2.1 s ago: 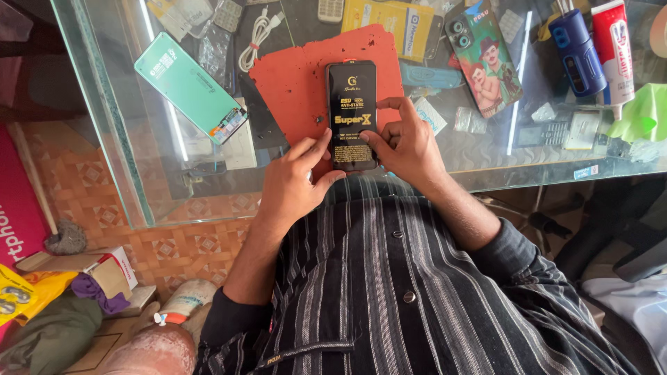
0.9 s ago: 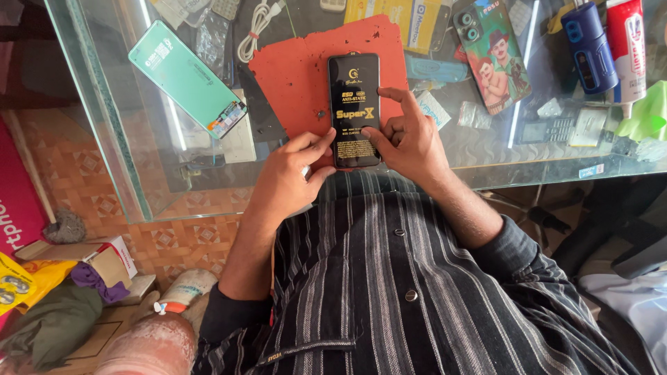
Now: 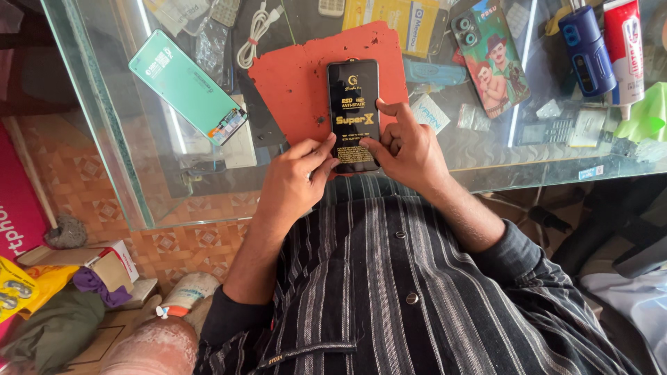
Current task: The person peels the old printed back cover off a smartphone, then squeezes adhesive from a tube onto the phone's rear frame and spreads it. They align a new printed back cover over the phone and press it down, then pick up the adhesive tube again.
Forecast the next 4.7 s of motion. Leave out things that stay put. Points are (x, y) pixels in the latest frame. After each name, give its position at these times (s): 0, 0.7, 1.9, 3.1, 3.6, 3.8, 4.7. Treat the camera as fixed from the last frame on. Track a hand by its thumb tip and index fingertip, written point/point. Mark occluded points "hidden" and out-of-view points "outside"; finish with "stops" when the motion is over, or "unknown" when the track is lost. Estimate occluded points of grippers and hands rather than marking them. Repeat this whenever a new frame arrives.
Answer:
black and gold SuperX backing sheet: (354, 116) (352, 118) (427, 49) (423, 46) (421, 49) (424, 40) (357, 128)
left hand: (336, 161)/(337, 135) (332, 165)/(333, 143) (332, 130)/(368, 91) (342, 161)/(326, 85) (335, 157)/(317, 78) (341, 154)/(320, 80) (320, 149)/(305, 77)
right hand: (367, 143)/(381, 107) (360, 142)/(380, 105) (368, 176)/(360, 163) (424, 110)/(464, 78) (423, 110)/(470, 78) (434, 95)/(470, 69) (399, 142)/(405, 119)

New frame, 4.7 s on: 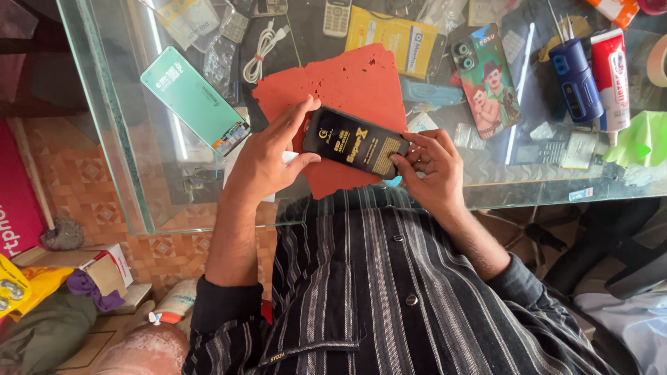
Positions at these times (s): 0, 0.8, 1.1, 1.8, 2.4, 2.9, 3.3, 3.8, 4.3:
black smartphone: (352, 144) (353, 142) (353, 142) (353, 142) (353, 142) (353, 142) (353, 142) (384, 108) (385, 109)
black and gold SuperX backing sheet: (356, 143) (355, 141) (355, 141) (355, 141) (349, 137) (377, 95) (371, 33) (380, 32) (380, 32)
worn red work mat: (331, 119) (331, 119) (331, 119) (331, 119) (331, 119) (361, 93) stops
white paper sheet: (252, 169) (252, 169) (252, 169) (252, 169) (272, 226) (257, 191) (242, 153) stops
left hand: (321, 161)/(308, 93) (318, 160)/(306, 86) (313, 162)/(299, 82) (314, 167)/(296, 82) (308, 176)/(291, 179) (300, 147)/(306, 134) (339, 133)/(316, 88) (342, 130)/(309, 82) (343, 130)/(312, 83)
right hand: (397, 157)/(404, 135) (384, 180)/(415, 128) (382, 180)/(417, 127) (381, 185)/(416, 126) (361, 173)/(373, 109) (385, 116)/(401, 69) (374, 41)/outside (342, 119)/(338, 107) (346, 112)/(336, 96)

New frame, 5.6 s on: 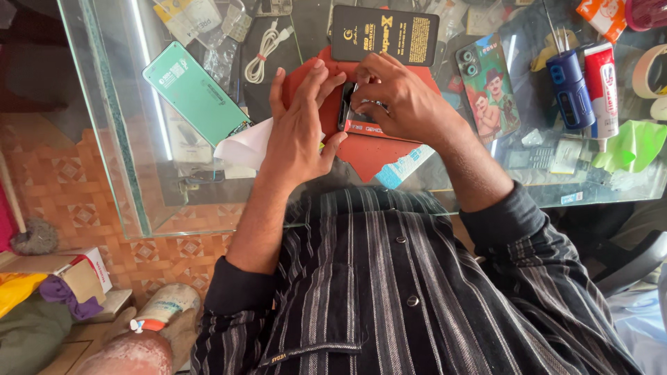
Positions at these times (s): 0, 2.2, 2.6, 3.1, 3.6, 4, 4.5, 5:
black and gold SuperX backing sheet: (385, 36) hidden (367, 100) (359, 105) (444, 121) (396, 176) (372, 169) (361, 104)
white paper sheet: (250, 146) (248, 147) (254, 149) (250, 148) (254, 148) (268, 162) (281, 180) (281, 180)
left hand: (343, 136)/(324, 73) (304, 106)/(310, 89) (314, 126)/(321, 92) (314, 126)/(323, 92) (316, 123)/(321, 91) (346, 152)/(351, 143) (321, 144)/(325, 137) (317, 134)/(315, 108)

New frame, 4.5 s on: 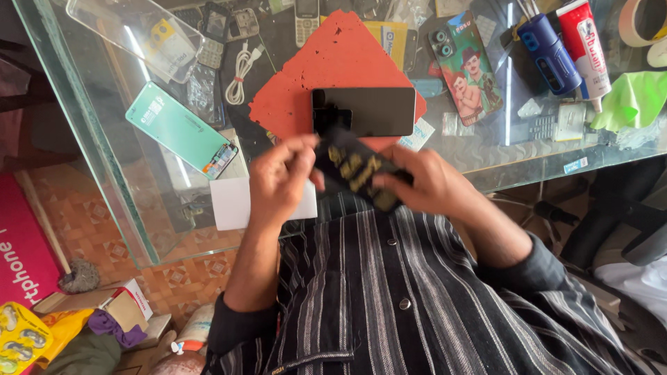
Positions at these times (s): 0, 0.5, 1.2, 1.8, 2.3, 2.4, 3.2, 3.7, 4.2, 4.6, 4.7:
black and gold SuperX backing sheet: (362, 170) (341, 108) (401, 117) (479, 120) (364, 122) (347, 115) (364, 116) (352, 114) (394, 175) (359, 199) (362, 198)
left hand: (308, 154)/(312, 146) (304, 144)/(298, 119) (314, 148)/(314, 133) (322, 148)/(314, 119) (303, 143)/(307, 121) (304, 149)/(312, 126) (302, 145)/(315, 123) (303, 147)/(314, 125) (313, 162)/(320, 149) (307, 186)/(310, 190) (309, 186)/(313, 190)
right hand: (380, 178)/(382, 149) (350, 125)/(362, 91) (406, 133)/(423, 95) (474, 133)/(496, 106) (372, 139)/(387, 102) (356, 133)/(366, 95) (371, 134)/(388, 95) (363, 129)/(374, 94) (414, 178)/(407, 151) (390, 230)/(388, 171) (393, 229)/(389, 168)

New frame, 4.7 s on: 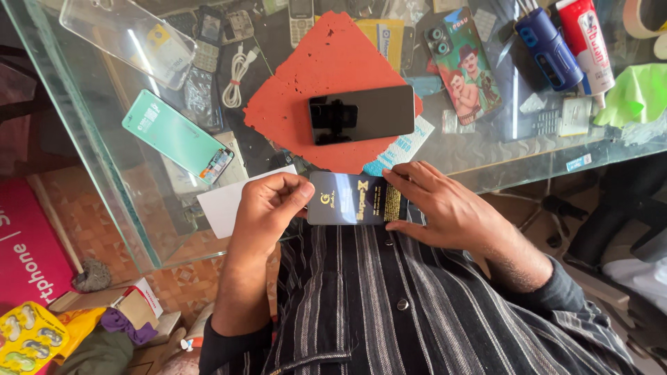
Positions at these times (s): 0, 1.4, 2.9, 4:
black and gold SuperX backing sheet: (360, 199) (344, 19) stops
left hand: (307, 188)/(311, 192) (328, 156)/(291, 85) (327, 150)/(292, 90) (326, 149)/(296, 87)
right hand: (392, 229)/(386, 168) (399, 138)/(402, 79) stops

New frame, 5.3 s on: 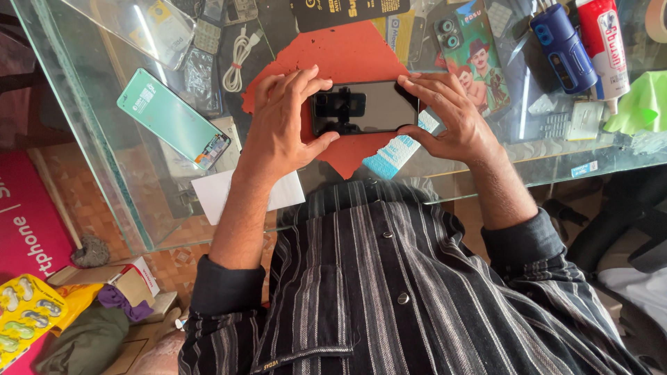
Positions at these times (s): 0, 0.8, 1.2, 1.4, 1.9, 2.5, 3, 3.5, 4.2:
left hand: (337, 137)/(313, 69) (357, 128)/(324, 65) (346, 122)/(320, 63) (348, 113)/(322, 60) (352, 112)/(324, 59) (357, 99)/(328, 55) (361, 89)/(328, 52) (360, 89)/(328, 53) (361, 142)/(353, 88)
right hand: (400, 135)/(404, 80) (399, 135)/(403, 80) (397, 136)/(403, 80) (398, 136)/(403, 81) (398, 137)/(403, 80) (396, 137)/(401, 81) (396, 137)/(405, 81) (394, 137)/(427, 76) (443, 136)/(437, 128)

